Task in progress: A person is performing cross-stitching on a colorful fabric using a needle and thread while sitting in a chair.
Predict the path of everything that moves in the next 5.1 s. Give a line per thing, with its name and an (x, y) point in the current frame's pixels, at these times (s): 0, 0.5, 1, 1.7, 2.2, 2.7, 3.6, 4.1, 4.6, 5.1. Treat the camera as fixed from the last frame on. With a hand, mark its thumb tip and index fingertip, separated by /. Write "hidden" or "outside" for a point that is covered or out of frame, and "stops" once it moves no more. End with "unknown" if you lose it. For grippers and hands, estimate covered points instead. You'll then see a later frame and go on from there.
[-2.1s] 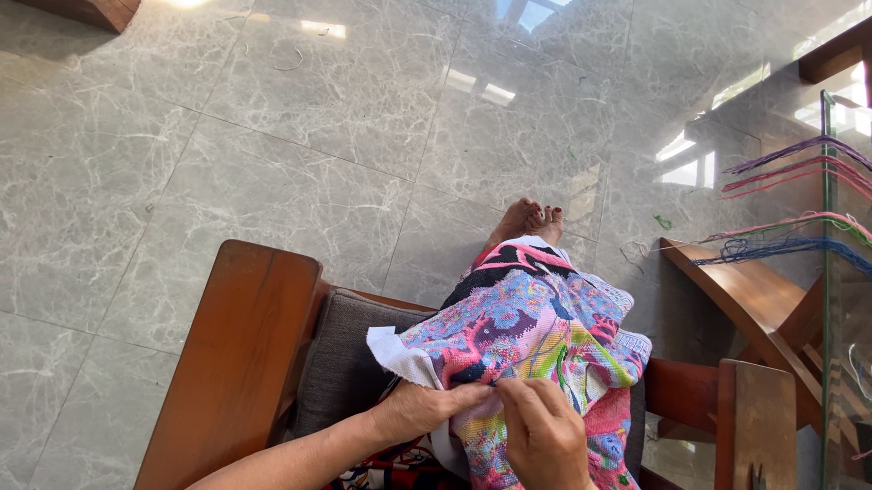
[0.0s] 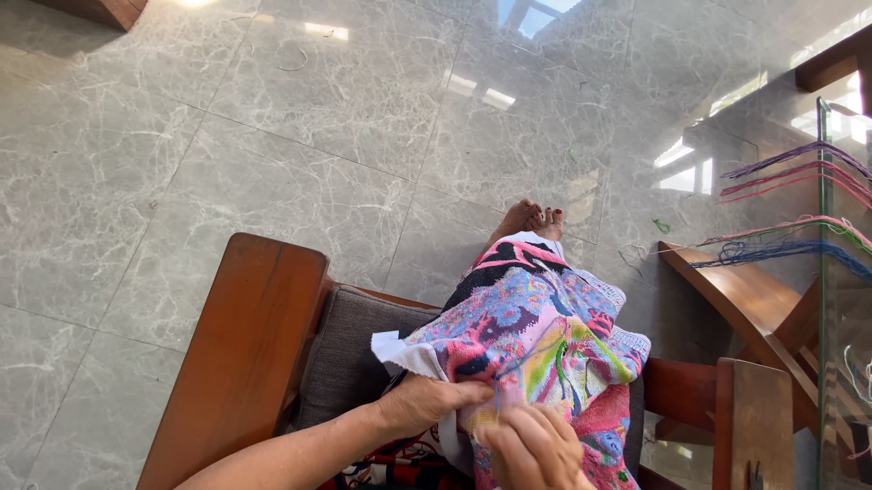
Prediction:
colorful cross-stitch fabric: (531, 348) (537, 352) (538, 350) (536, 347) (542, 352) (561, 362) (551, 353) (546, 350) (543, 349) (540, 339)
needle with blue thread: (493, 412) (530, 416) (568, 420) (504, 387) (505, 388) (524, 399) (526, 409) (518, 407) (507, 398) (494, 363)
left hand: (499, 383)/(499, 361) (495, 382)/(503, 349) (504, 394)/(510, 377) (499, 392)/(502, 385) (498, 392)/(498, 382) (516, 395)/(509, 382) (515, 411)/(519, 406) (510, 407)/(508, 405) (501, 398)/(495, 396) (488, 375)/(495, 365)

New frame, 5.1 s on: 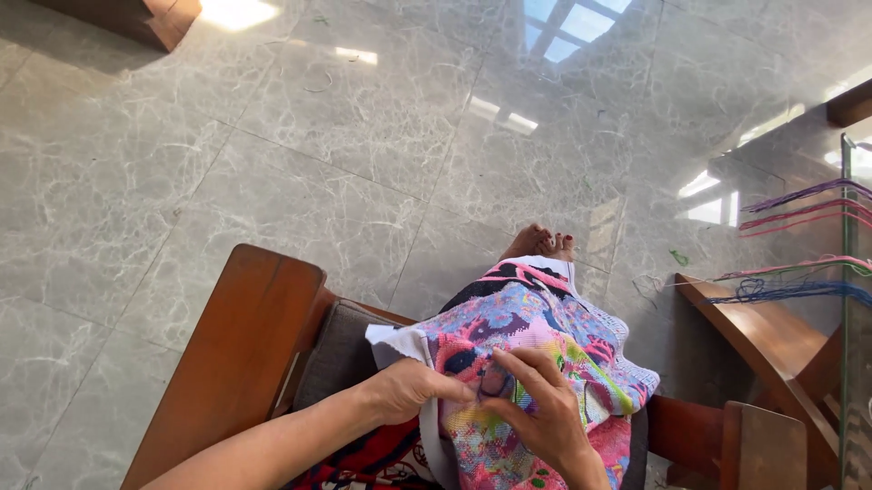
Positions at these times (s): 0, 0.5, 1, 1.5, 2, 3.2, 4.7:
colorful cross-stitch fabric: (531, 363) (512, 342) (506, 374) (515, 372) (518, 364) (516, 349) (520, 353)
needle with blue thread: (484, 385) (475, 372) (545, 334) (848, 277) (496, 372) (482, 366) (481, 374)
left hand: (476, 397)/(484, 387) (462, 394)/(456, 384) (462, 417)/(490, 403) (461, 408)/(490, 395) (485, 367)/(485, 375) (476, 360)/(485, 348) (476, 372)/(492, 370)
right hand: (485, 396)/(497, 350) (477, 377)/(481, 349) (569, 312)/(566, 323) outside (502, 379)/(499, 380) (499, 377)/(490, 362) (492, 378)/(486, 372)

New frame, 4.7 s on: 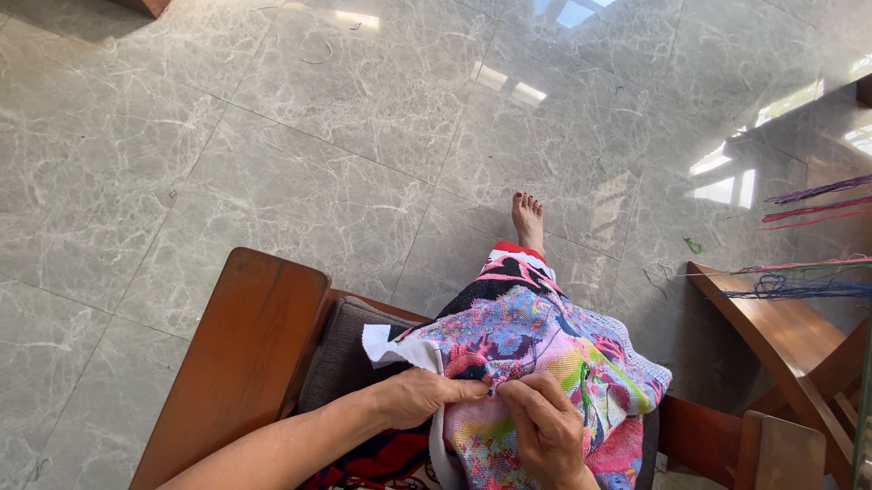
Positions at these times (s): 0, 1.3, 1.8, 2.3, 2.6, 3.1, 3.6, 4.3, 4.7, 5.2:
colorful cross-stitch fabric: (537, 367) (531, 383) (535, 383) (529, 375) (530, 375) (532, 376) (530, 375) (525, 384) stops
needle with blue thread: (495, 389) hidden hidden (497, 397) (495, 395) (496, 399) (493, 398) (477, 401) (739, 361) (649, 397)
left hand: (490, 386)/(505, 382) (497, 398)/(508, 362) (491, 404)/(501, 365) (491, 401)/(503, 376) (493, 400)/(505, 373) (490, 406)/(497, 389) (492, 392)/(505, 373) (495, 417)/(501, 397) (485, 404)/(503, 384) (488, 398)/(501, 372)

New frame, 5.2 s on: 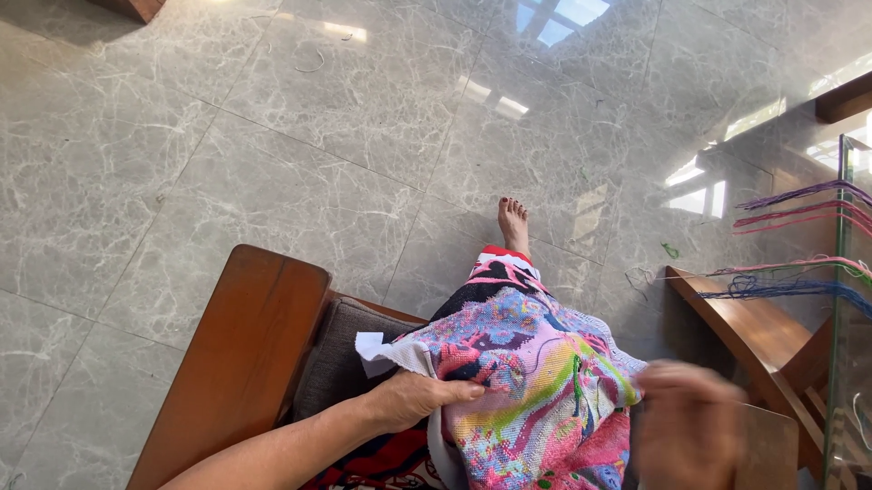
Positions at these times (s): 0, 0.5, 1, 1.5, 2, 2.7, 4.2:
needle with blue thread: (636, 381) (493, 385) (491, 386) (490, 387) (489, 392) (489, 390) (497, 396)
left hand: (486, 388)/(498, 365) (492, 387)/(500, 373) (491, 391)/(498, 369) (489, 391)/(497, 364) (490, 382)/(500, 377) (490, 384)/(498, 374) (489, 398)/(497, 386)
right hand: (676, 390)/(660, 387) (508, 398)/(501, 379) (509, 398)/(499, 378) (516, 397)/(496, 382) (504, 396)/(496, 386) (503, 394)/(496, 388) (509, 395)/(508, 395)

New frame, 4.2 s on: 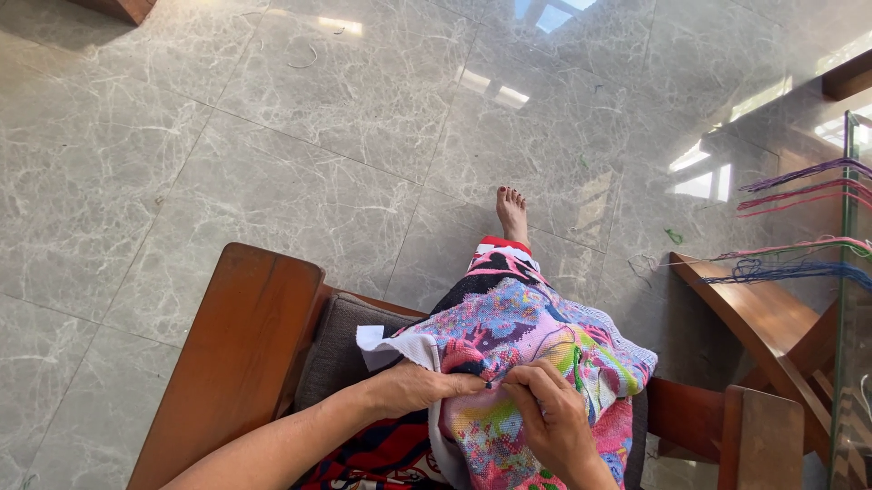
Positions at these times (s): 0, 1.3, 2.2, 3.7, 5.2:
colorful cross-stitch fabric: (526, 366) (530, 372) (533, 371) (546, 372) (524, 357)
needle with blue thread: (495, 385) hidden (496, 390) (508, 420) (546, 324)
left hand: (487, 388)/(495, 375) (489, 393)/(500, 361) (493, 392)/(502, 372) (503, 415)/(506, 411) (482, 395)/(500, 365)
right hand: (507, 383)/(505, 384) (703, 473)/(701, 470) (507, 400)/(504, 387) (512, 426)/(514, 421) (568, 296)/(560, 305)

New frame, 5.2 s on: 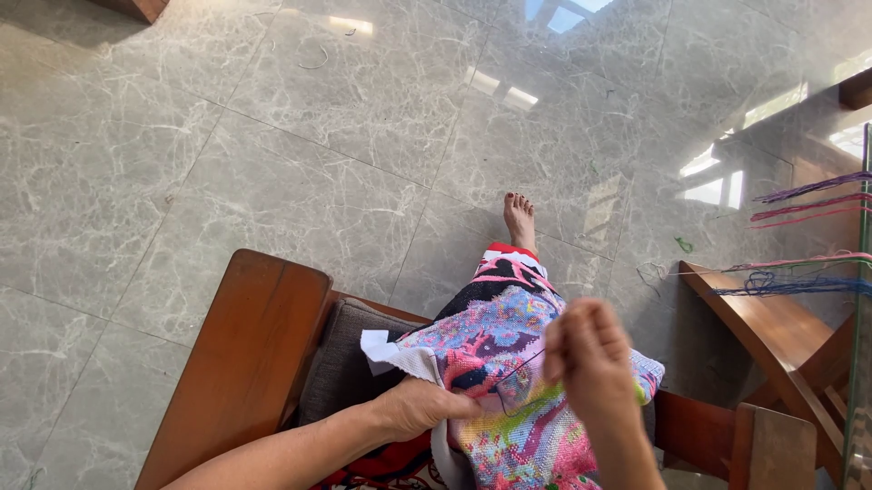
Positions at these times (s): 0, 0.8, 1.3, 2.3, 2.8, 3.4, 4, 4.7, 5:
needle with blue thread: (552, 342) (535, 391) (503, 389) (499, 386) (498, 388) (486, 394) (488, 396) (490, 399) (502, 395)
left hand: (485, 410)/(504, 380) (498, 393)/(503, 367) (498, 393)/(503, 370) (494, 383)/(504, 381) (491, 388)/(504, 388) (499, 398)/(509, 383) (496, 398)/(506, 370) (487, 400)/(498, 396) (494, 399)/(507, 381)
right hand: (575, 314)/(567, 323) (565, 397)/(560, 386) (511, 397)/(508, 384) (510, 391)/(505, 388) (509, 389)/(505, 386) (501, 396)/(493, 385) unknown

